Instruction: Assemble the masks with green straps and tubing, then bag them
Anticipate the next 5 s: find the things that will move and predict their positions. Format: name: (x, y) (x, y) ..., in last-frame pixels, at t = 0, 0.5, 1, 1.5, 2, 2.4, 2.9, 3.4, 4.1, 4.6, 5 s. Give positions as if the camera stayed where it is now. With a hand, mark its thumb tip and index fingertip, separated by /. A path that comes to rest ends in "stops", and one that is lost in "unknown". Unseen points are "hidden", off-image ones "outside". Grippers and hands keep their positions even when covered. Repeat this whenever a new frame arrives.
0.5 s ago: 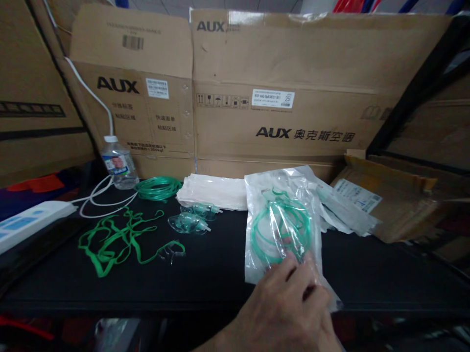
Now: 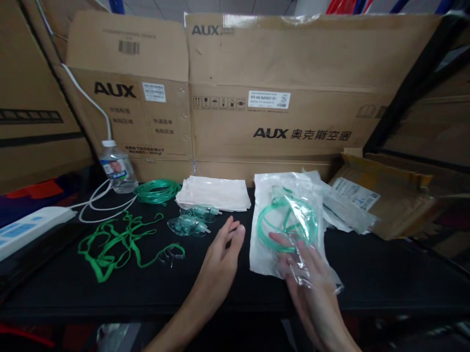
white and clear pouch with mask and tubing: (288, 225) (279, 234) (245, 216) (239, 209) (258, 208) (271, 206) (268, 200) (263, 198) (264, 205) stops
white and clear pouch with mask and tubing: (308, 207) (308, 207) (308, 207) (308, 207) (290, 195) (285, 200) (285, 199) (282, 200) stops
clear green oxygen mask: (191, 226) (191, 226) (191, 226) (191, 226) (191, 226) (191, 226) (191, 226) (191, 226) (191, 226) (186, 225) (195, 216)
left hand: (240, 230)/(233, 217) (257, 239)/(268, 253) (241, 213)/(237, 208) (236, 203)/(234, 197) unknown
right hand: (293, 243)/(286, 237) (289, 236)/(282, 232) (277, 257)/(264, 252) (284, 228)/(283, 225) (298, 212)/(298, 218) (291, 227)/(294, 230) (293, 223)/(291, 222) (290, 226)/(291, 219) (220, 226)/(218, 225) (198, 232)/(197, 226) (205, 220)/(204, 218)

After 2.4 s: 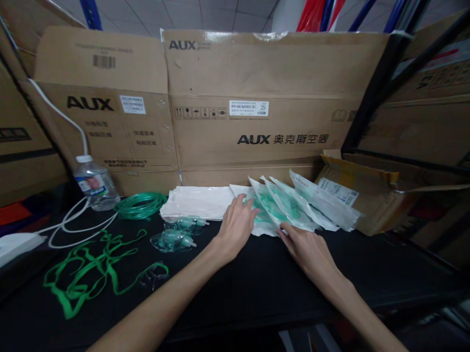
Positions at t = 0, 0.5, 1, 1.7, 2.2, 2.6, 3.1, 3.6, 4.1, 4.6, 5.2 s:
white and clear pouch with mask and tubing: (258, 213) (256, 206) (251, 205) (253, 212) stops
clear green oxygen mask: (175, 242) (175, 242) (175, 242) (175, 242) (169, 241) (177, 231) (216, 272) (215, 275) (215, 281) (223, 277) (224, 275)
small metal nose clip: hidden hidden hidden hidden hidden hidden hidden hidden (166, 285) (188, 286) (199, 288)
left hand: (257, 211)/(254, 200) (263, 225)/(260, 204) (261, 222)/(262, 209) (215, 292)/(225, 285) (156, 246)/(165, 227) (159, 245)/(165, 231) (147, 271)/(157, 262) (152, 285)/(157, 288) (154, 311)/(160, 279) (182, 301)/(194, 297) (200, 299)/(202, 268)
right hand: (279, 232)/(282, 235) (280, 228)/(279, 228) (277, 232)/(278, 225) (205, 240)/(203, 238) (183, 248)/(182, 241) (189, 234)/(189, 232) (230, 277)/(226, 263) (230, 281)/(224, 269) (225, 297)/(221, 267) (230, 287)/(227, 267) (231, 285)/(227, 265)

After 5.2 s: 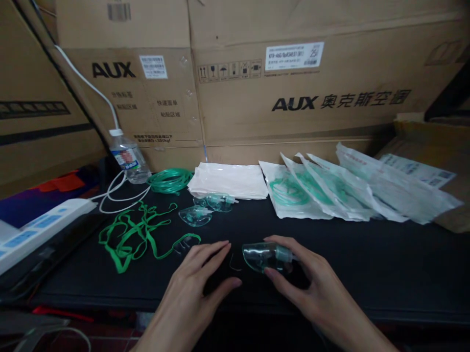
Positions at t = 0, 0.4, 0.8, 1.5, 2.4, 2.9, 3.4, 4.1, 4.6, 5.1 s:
clear green oxygen mask: (263, 257) (264, 259) (255, 270) (257, 280) (256, 283) (256, 284) (255, 283) (253, 282) (247, 278) (223, 260)
small metal nose clip: (233, 264) (227, 262) (234, 267) (238, 280) (237, 284) (237, 284) (238, 286) (233, 277) (224, 279) (213, 250)
left hand: (233, 275)/(235, 245) (234, 270)/(238, 245) (240, 275)/(245, 253) (242, 291)/(253, 263) (239, 296)/(251, 265) (237, 296)/(246, 267) (234, 290)/(246, 267) (235, 287)/(241, 267) (225, 289)/(236, 272) (208, 255)/(205, 238)
right hand: (270, 268)/(263, 245) (269, 273)/(262, 250) (262, 292)/(249, 261) (260, 301)/(249, 269) (258, 307)/(249, 269) (258, 309)/(249, 273) (259, 307)/(248, 275) (258, 303)/(248, 272) (252, 275)/(237, 274) (217, 288)/(217, 257)

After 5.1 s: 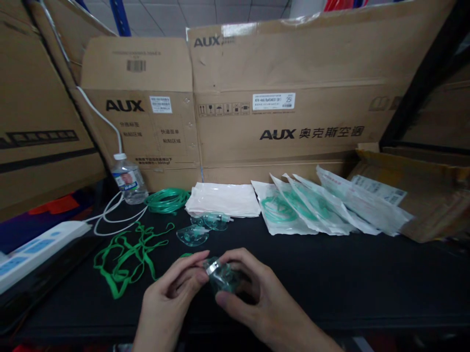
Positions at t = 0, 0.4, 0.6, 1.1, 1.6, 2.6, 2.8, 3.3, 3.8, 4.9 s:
clear green oxygen mask: (222, 276) (230, 264) (237, 259) (237, 261) (238, 261) (236, 267) (236, 268) (237, 275) (249, 289) (247, 276)
small metal nose clip: (213, 267) (220, 256) (229, 250) (234, 255) (235, 258) (235, 261) (235, 263) (235, 269) (236, 281) (235, 268)
left hand: (208, 271)/(204, 256) (221, 265)/(219, 253) (229, 256)/(229, 245) (230, 258)/(235, 249) (229, 262)/(236, 253) (228, 264)/(235, 261) (229, 267)/(236, 264) (231, 270)/(239, 270) (235, 286)/(236, 295) (232, 270)/(235, 292)
right hand: (217, 302)/(217, 273) (227, 277)/(230, 256) (233, 271)/(238, 259) (243, 262)/(236, 262) (247, 269)/(238, 262) (243, 269)/(234, 261) (242, 267)/(233, 261) (239, 271)/(232, 267) (245, 268)/(239, 275) (242, 288)/(238, 267)

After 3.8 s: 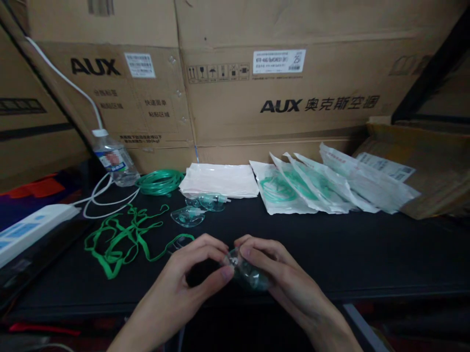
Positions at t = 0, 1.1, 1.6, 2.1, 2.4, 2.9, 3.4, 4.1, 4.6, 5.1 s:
clear green oxygen mask: (246, 269) (244, 255) (248, 254) (262, 247) (275, 233) (297, 234) (281, 201) (276, 241) stops
small metal nose clip: (233, 261) (232, 248) (235, 250) (252, 238) (274, 219) (295, 220) (269, 190) (271, 227) stops
green elastic strap: (151, 259) (151, 259) (160, 245) (82, 85) (148, 108) (225, 245) (162, 275) (217, 282) (219, 287) (219, 290)
left hand: (232, 266)/(233, 274) (228, 250)/(231, 270) (159, 246)/(158, 247) (70, 51)/(83, 66) (145, 21)/(152, 19) (232, 245)/(235, 233) (235, 244)/(252, 231) (254, 240)/(260, 238) (258, 249)/(261, 248) (259, 251)/(263, 250)
right hand: (242, 249)/(235, 255) (238, 266)/(234, 246) (241, 266)/(238, 246) (257, 246)/(250, 233) (281, 226)/(269, 221) (302, 226)/(290, 223) (278, 191)/(269, 198) (277, 231)/(266, 229) (275, 240)/(265, 232) (271, 245)/(268, 232)

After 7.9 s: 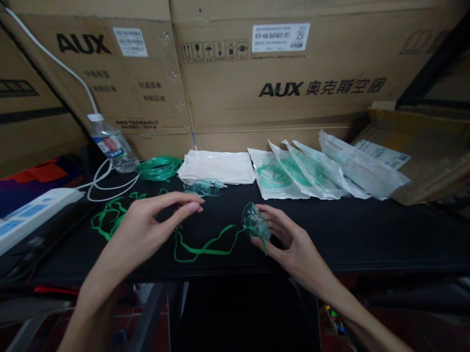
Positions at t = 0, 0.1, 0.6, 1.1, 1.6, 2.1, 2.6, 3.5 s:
clear green oxygen mask: (256, 223) (256, 222) (258, 223) (259, 223) (256, 229) (257, 237) (258, 242) (254, 236)
green elastic strap: (203, 251) (203, 251) (222, 254) (224, 258) (225, 263) (226, 270) (224, 276) (236, 240)
left hand: (201, 208)/(203, 206) (209, 216)/(210, 213) (235, 225)/(236, 224) (239, 227)/(243, 227) (235, 231)/(241, 234) (240, 227)/(245, 222) (246, 232)/(253, 225) (248, 246)/(258, 231)
right hand: (253, 240)/(255, 210) (254, 240)/(254, 210) (256, 244)/(258, 217) (256, 242)/(262, 218) (256, 245)/(259, 223) (257, 244)/(253, 235) (261, 248)/(253, 240) (260, 238)/(254, 238)

